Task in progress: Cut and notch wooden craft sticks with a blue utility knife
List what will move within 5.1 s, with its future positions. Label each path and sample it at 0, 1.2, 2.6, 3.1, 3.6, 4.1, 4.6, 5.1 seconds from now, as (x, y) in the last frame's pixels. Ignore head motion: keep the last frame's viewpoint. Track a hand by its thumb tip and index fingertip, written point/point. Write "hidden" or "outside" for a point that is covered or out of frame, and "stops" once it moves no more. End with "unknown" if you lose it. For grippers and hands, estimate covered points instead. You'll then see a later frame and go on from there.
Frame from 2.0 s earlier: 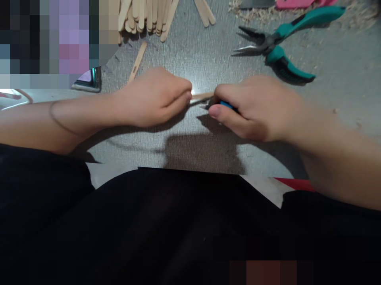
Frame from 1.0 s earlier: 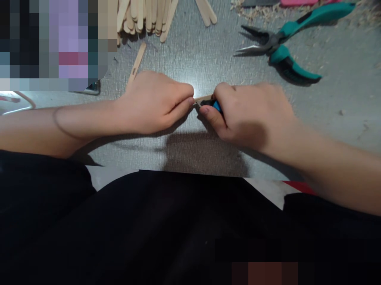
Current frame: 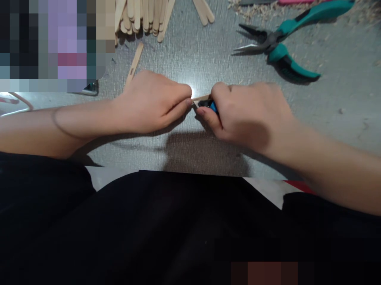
blue and black utility knife: (216, 108) (214, 104) (257, 155) (265, 74) (233, 104) (232, 113) (231, 122) (228, 123)
wooden craft stick: (200, 98) (199, 99) (202, 108) (202, 108) (202, 108) (196, 116) (202, 108) (201, 108)
left hand: (191, 101)/(173, 112) (192, 107)/(177, 110) (197, 159)/(193, 143) (188, 124)/(185, 123) (176, 142)/(190, 136) (180, 141)/(189, 130) (192, 146)/(193, 123) (195, 149)/(194, 122)
right hand: (196, 109)/(206, 104) (196, 108)/(202, 103) (208, 180)/(235, 165) (232, 70)/(261, 66) (216, 109)/(221, 109) unknown

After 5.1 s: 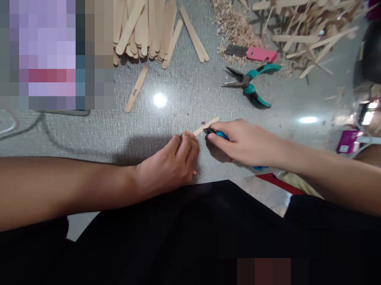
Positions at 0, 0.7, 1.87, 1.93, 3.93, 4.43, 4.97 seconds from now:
blue and black utility knife: (225, 138) (224, 137) (234, 147) (235, 147) (229, 156) (223, 134) (221, 137)
wooden craft stick: (205, 127) (204, 127) (204, 127) (205, 128) (202, 128) (212, 104) (208, 102)
left hand: (199, 162)/(195, 138) (198, 161)/(196, 139) (193, 157)/(195, 139) (194, 158)/(195, 139) (197, 158)/(192, 147) (195, 126)/(189, 136) (196, 124)/(181, 140)
right hand: (206, 136)/(220, 145) (204, 138)/(213, 143) (201, 137)/(210, 142) (201, 139)/(211, 145) (199, 145)/(206, 151) (211, 135)/(211, 141) (204, 138)/(204, 143)

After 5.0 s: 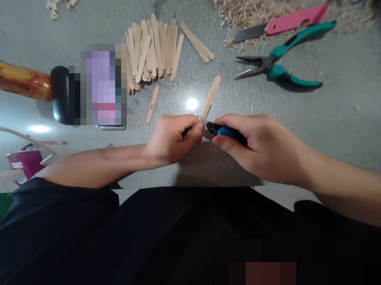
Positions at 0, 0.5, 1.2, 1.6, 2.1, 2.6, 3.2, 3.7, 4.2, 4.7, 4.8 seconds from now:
blue and black utility knife: (233, 135) (231, 137) (234, 136) (234, 135) (253, 143) (242, 151) (230, 144) (229, 144) (225, 137) (224, 136) (222, 136)
wooden craft stick: (209, 102) (209, 102) (208, 102) (211, 105) (218, 139) (218, 131) (219, 130) (218, 130) stops
left hand: (203, 125)/(191, 142) (198, 125)/(183, 142) (204, 124)/(185, 142) (205, 126)/(182, 140) (207, 146)/(188, 156) (207, 168)/(208, 145) (209, 168)/(210, 145) (207, 170)/(211, 142) (207, 169)/(214, 141) (200, 165)/(203, 158) (208, 160)/(203, 155)
right hand: (212, 138)/(216, 143) (215, 139)/(211, 139) (217, 135)/(213, 132) (214, 135)/(211, 140) (229, 111)/(229, 140) (228, 148)/(232, 153) (225, 146)/(227, 151) (224, 145)/(226, 150) (231, 155)/(227, 142) (218, 154)/(220, 147) (228, 155)/(224, 147)

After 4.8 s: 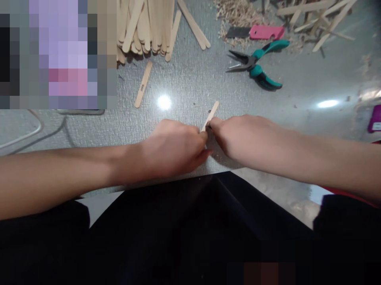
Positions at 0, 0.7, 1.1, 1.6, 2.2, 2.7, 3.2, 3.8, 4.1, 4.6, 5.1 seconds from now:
blue and black utility knife: (211, 127) (238, 130) (229, 126) (226, 120) (236, 130) (236, 114) (233, 103) (249, 99) (240, 107) (236, 108) (236, 104)
wooden craft stick: (209, 118) (212, 80) (211, 77) (209, 76) (212, 79) (211, 79) (216, 92) (213, 85) (217, 89) (216, 91) (228, 91)
left hand: (202, 149)/(196, 146) (196, 106)/(180, 122) (196, 106)/(178, 121) (199, 101)/(184, 122) (201, 107)/(183, 123) (203, 106)/(183, 123) (206, 114)/(187, 129) (205, 107)/(194, 126) (203, 114)/(186, 127) (208, 118)/(195, 120) (244, 120)/(213, 129)
right hand: (217, 145)/(212, 137) (203, 126)/(219, 126) (203, 128)/(211, 128) (206, 126)/(212, 133) (205, 129)/(219, 130) (216, 100)/(223, 111) (205, 103)/(217, 109) (212, 91)/(232, 99) (203, 107)/(217, 107) (214, 106)/(216, 112) (214, 106)/(224, 111)

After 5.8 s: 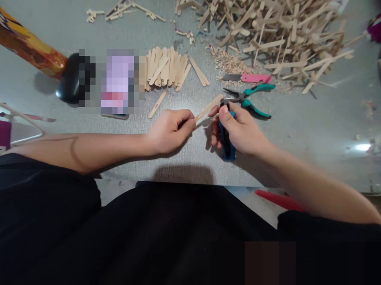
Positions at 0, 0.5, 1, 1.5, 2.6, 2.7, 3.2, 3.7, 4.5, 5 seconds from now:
blue and black utility knife: (226, 133) (221, 147) (220, 150) (226, 156) (237, 149) (237, 145) (223, 149) (237, 131) (229, 136) (228, 137)
wooden craft stick: (207, 111) (210, 116) (211, 119) (211, 121) (208, 119) (208, 117) (211, 119) (215, 120) (219, 125) (211, 125)
left hand: (195, 123)/(187, 135) (198, 126)/(190, 134) (197, 131)/(188, 138) (201, 131)/(193, 138) (197, 125)/(188, 136) (196, 124)/(190, 134) (201, 127)/(189, 137) (206, 127)/(197, 140) (208, 137)/(201, 148) (198, 130)/(188, 139)
right hand: (215, 105)/(213, 116) (203, 126)/(206, 133) (203, 129)/(202, 133) (204, 131)/(208, 136) (213, 121)/(215, 128) (217, 119)/(218, 126) (202, 129)/(203, 133) (217, 126)/(215, 125) (213, 133)/(212, 134) (215, 137)/(215, 139)

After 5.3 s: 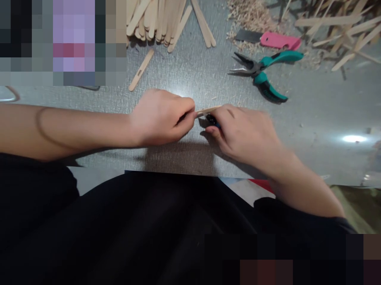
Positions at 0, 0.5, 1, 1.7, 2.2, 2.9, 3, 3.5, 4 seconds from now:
blue and black utility knife: (214, 122) (209, 124) (206, 121) (206, 119) (213, 115) (222, 120) (224, 119) (225, 140) (225, 145)
wooden craft stick: (207, 112) (205, 112) (203, 111) (204, 110) (207, 106) (208, 108) (209, 108) (209, 106) (212, 104)
left hand: (191, 116)/(178, 123) (190, 116)/(182, 123) (190, 116)/(176, 124) (192, 119)/(177, 127) (196, 108)/(181, 120) (196, 109)/(182, 123) (195, 108)/(181, 121) (192, 107)/(182, 122) (193, 115)/(185, 123)
right hand: (205, 126)/(207, 121) (206, 123)/(207, 121) (205, 122)/(207, 121) (203, 122)/(207, 117) (209, 117)/(211, 115) (211, 119)/(208, 119) (215, 121)/(209, 121) (207, 109)/(196, 119) (207, 111)/(194, 119)

